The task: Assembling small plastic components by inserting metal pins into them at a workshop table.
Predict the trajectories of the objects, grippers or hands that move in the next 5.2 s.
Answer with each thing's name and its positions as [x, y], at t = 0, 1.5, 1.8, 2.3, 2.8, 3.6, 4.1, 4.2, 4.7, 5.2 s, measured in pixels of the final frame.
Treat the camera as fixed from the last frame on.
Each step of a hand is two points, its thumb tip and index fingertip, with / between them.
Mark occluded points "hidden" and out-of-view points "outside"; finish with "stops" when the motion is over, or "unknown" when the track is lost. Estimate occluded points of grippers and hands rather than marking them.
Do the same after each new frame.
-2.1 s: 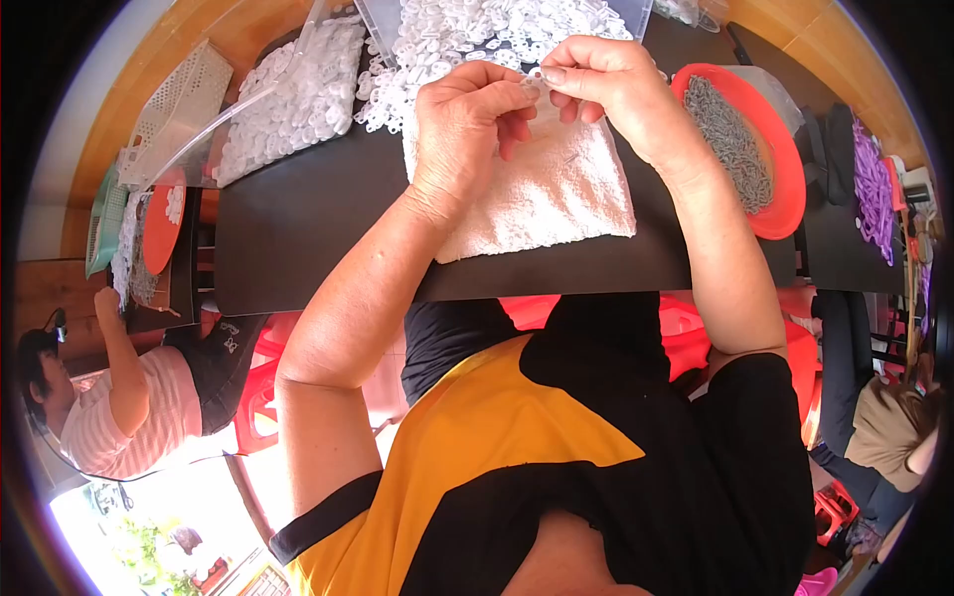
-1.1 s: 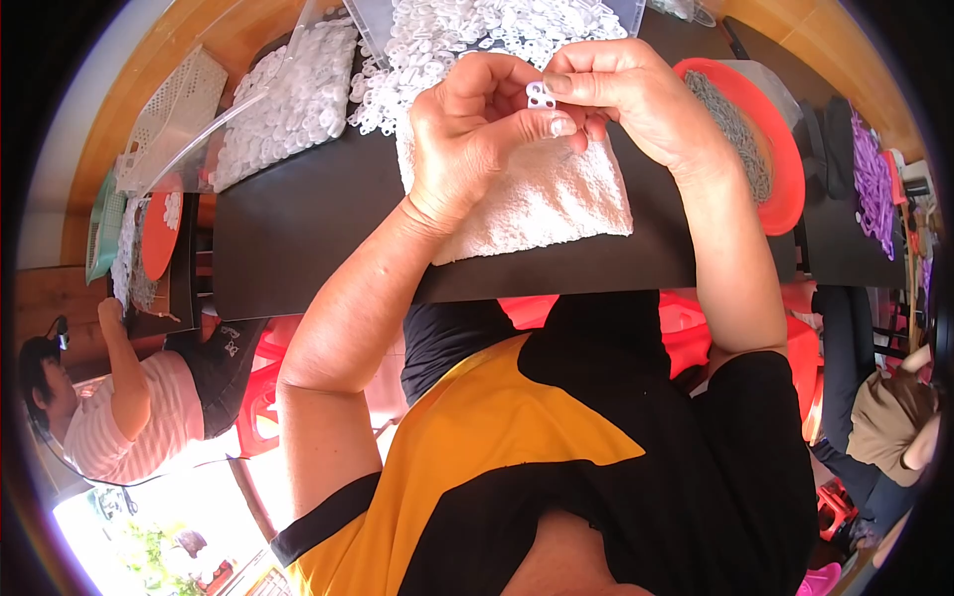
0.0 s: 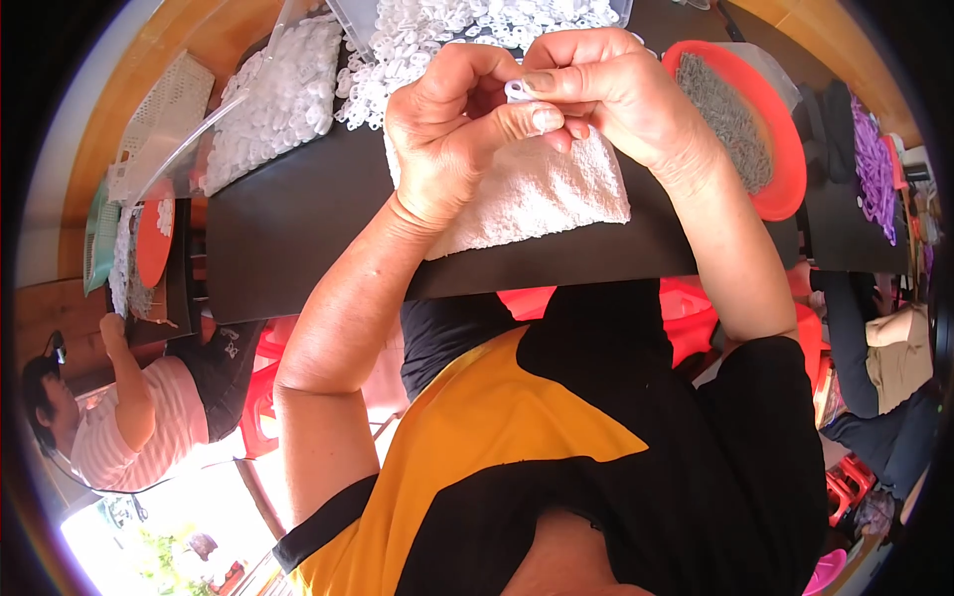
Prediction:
small white plastic piece: [519, 91] [510, 79] [518, 57] [511, 64] [514, 72] [533, 97] stops
left hand: [556, 115]/[528, 81] [545, 95]/[512, 67] [516, 73]/[507, 68] [505, 72]/[509, 79] [508, 78]/[508, 81] [508, 73]/[511, 81] [478, 62]/[484, 69] [482, 61]/[488, 68] [472, 56]/[476, 60] [476, 65]/[477, 70]
right hand: [529, 73]/[524, 96] [522, 66]/[522, 87] [532, 49]/[528, 63] [521, 61]/[520, 60] [526, 62]/[525, 67] [534, 70]/[533, 72] [552, 40]/[543, 37] [541, 25]/[530, 13] [560, 69]/[553, 64] [583, 61]/[579, 57]

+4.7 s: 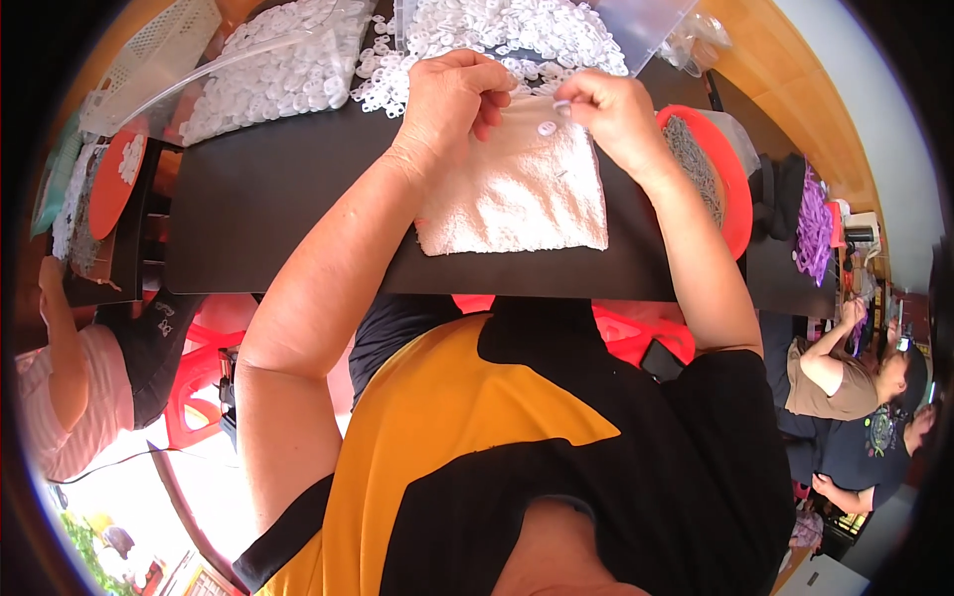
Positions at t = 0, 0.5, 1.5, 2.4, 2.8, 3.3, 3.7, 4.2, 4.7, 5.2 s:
small white plastic piece: [562, 106] [566, 116] [571, 105] [543, 73] [537, 75] [552, 102] [557, 108] [548, 100] [546, 97] [558, 109]
left hand: [506, 77]/[507, 81] [507, 86]/[505, 90] [511, 80]/[511, 85] [514, 84]/[508, 85] [525, 88]/[519, 85] [558, 118]/[553, 85] [567, 120]/[554, 84] [558, 118]/[549, 89] [554, 120]/[544, 86] [567, 137]/[559, 94]
right hand: [568, 107]/[562, 101] [592, 106]/[588, 101] [579, 103]/[571, 95] [554, 67]/[542, 70] [556, 71]/[543, 70] [571, 80]/[558, 76] [570, 93]/[559, 103] [564, 97]/[549, 112] [563, 95]/[555, 114] [576, 98]/[567, 117]

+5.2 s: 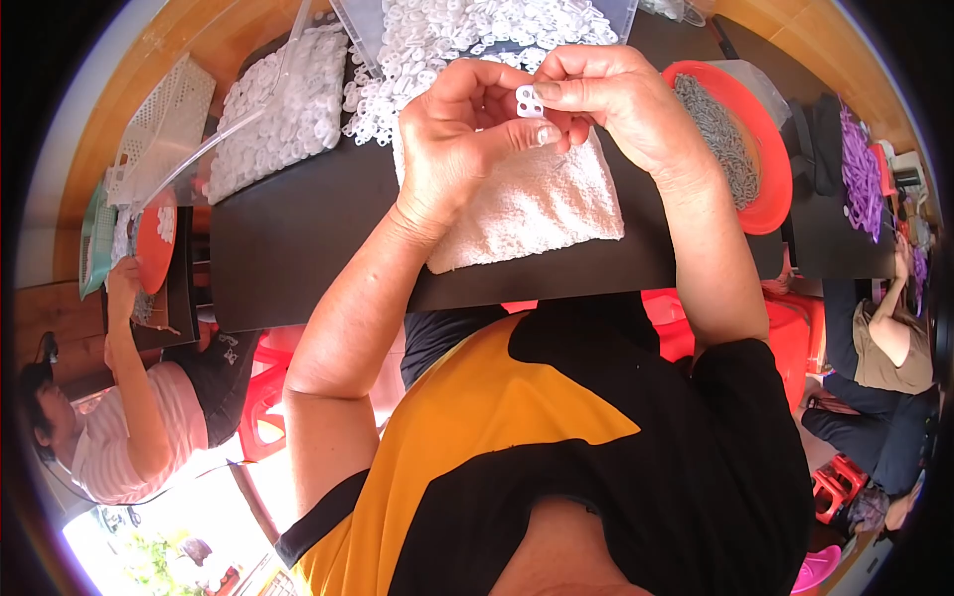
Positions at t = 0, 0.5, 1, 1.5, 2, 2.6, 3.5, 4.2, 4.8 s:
small white plastic piece: [529, 101] [528, 104] [522, 111] [516, 117] hidden hidden hidden hidden hidden
left hand: [547, 128]/[527, 85] [555, 129]/[524, 86] [550, 135]/[523, 103] [549, 140]/[516, 111] [299, 27]/[279, 22] [473, 70]/[470, 57] [454, 132]/[450, 117] [558, 161]/[550, 151] [506, 67]/[515, 88]
right hand: [543, 85]/[543, 106] [542, 87]/[542, 109] [536, 98]/[543, 124] [534, 101]/[538, 129] [571, 90]/[567, 87] [562, 90]/[554, 89] [582, 148]/[576, 148] [578, 76]/[581, 75] [533, 81]/[523, 74]

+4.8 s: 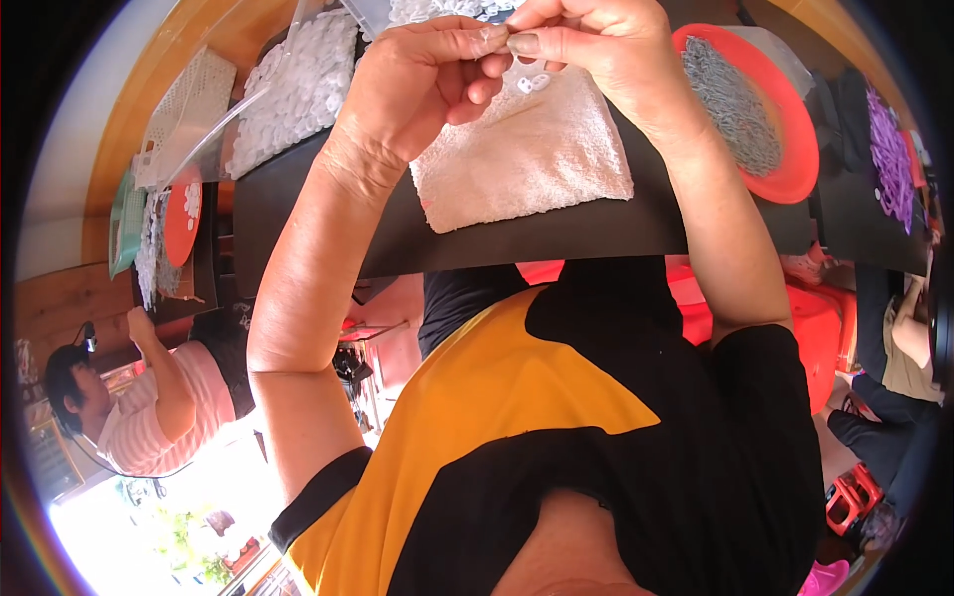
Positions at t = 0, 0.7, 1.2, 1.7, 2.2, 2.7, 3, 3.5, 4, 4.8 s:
small white plastic piece: [525, 86] [516, 60] [510, 45] [503, 51] [498, 61] [504, 58] [503, 58] [510, 77] [508, 69] [495, 62]
left hand: [491, 28]/[505, 48] [526, 89]/[517, 79] [498, 45]/[508, 48] [492, 55]/[499, 53] [497, 64]/[501, 63] [505, 62]/[503, 59] [502, 63]/[506, 65] [507, 78]/[508, 84] [508, 74]/[509, 81] [494, 66]/[498, 72]
right hand: [519, 39]/[508, 33] [535, 22]/[528, 24] [531, 40]/[526, 39] [529, 50]/[524, 46] [525, 61]/[514, 56] [539, 57]/[520, 50] [537, 60]/[518, 52] [536, 76]/[513, 70] [538, 75]/[521, 72] [569, 55]/[557, 53]

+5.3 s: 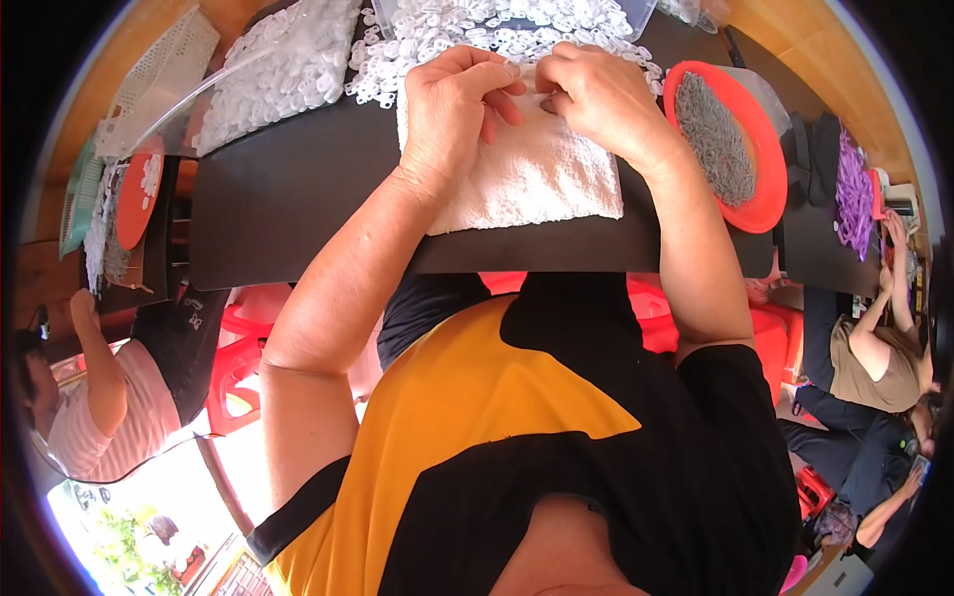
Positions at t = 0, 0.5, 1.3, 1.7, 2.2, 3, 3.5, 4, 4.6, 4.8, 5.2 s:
small white plastic piece: [519, 69] [525, 69] [530, 80] [540, 82] [541, 92] [540, 88] [540, 85] [536, 93] [521, 87] stops
left hand: [503, 68]/[510, 72] [514, 70]/[515, 75] [524, 78]/[526, 82] [548, 91]/[539, 66] [555, 108]/[547, 65] [551, 105]/[543, 63] [555, 104]/[538, 69] [565, 120]/[544, 81] [529, 102]/[516, 71] [549, 95]/[533, 63] [544, 98]/[527, 74]
right hand: [555, 94]/[553, 91] [559, 53]/[549, 54] [558, 65]/[547, 67] [564, 65]/[551, 70] [558, 70]/[546, 82] [552, 63]/[545, 78] [554, 62]/[546, 84] [554, 77]/[551, 103] [559, 84]/[540, 100] [552, 59]/[533, 77] [541, 63]/[532, 85]

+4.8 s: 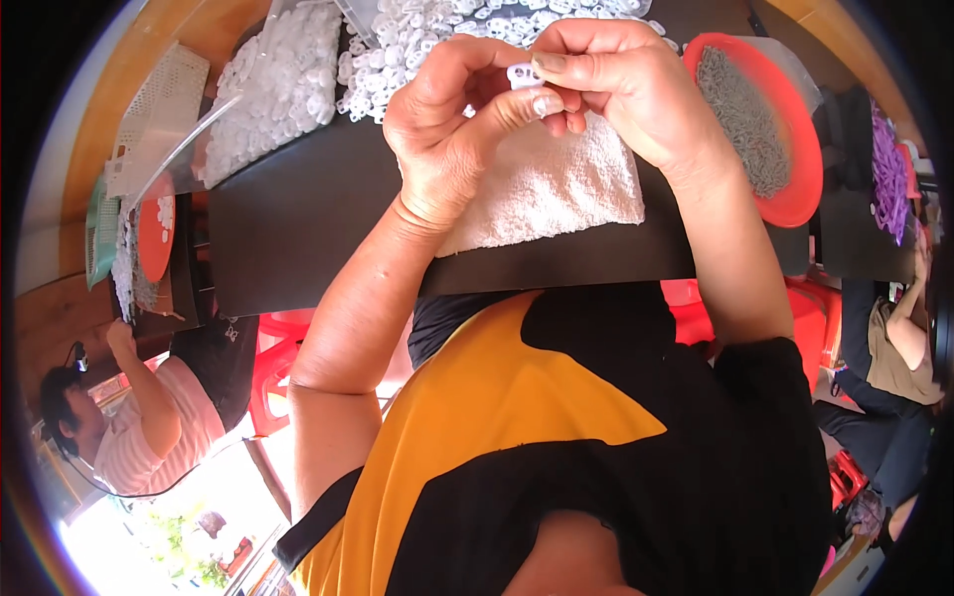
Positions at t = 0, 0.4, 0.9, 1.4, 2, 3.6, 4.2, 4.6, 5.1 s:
red bowl of metal pins: [753, 128] [753, 128] [753, 128] [753, 128] [734, 116] [702, 135] [690, 162] [690, 147] [687, 144]
pale pink towel: [523, 165] [523, 165] [523, 165] [523, 165] [523, 165] [498, 163] [455, 187] [462, 197] [476, 215]
left hand: [547, 94]/[523, 60] [543, 98]/[519, 73] [159, 35]/[162, 27] [456, 88]/[441, 77] [437, 112]/[450, 94] [438, 150]/[440, 117] [409, 237]/[412, 212] [384, 246]/[381, 219] [430, 196]/[418, 167]
right hand: [544, 52]/[528, 74] [532, 59]/[527, 84] [518, 101]/[507, 104] [496, 107]/[480, 97] [778, 109]/[783, 96] [773, 151]/[784, 142] [778, 178]/[794, 144] [776, 136]/[778, 103] [764, 115]/[762, 82]

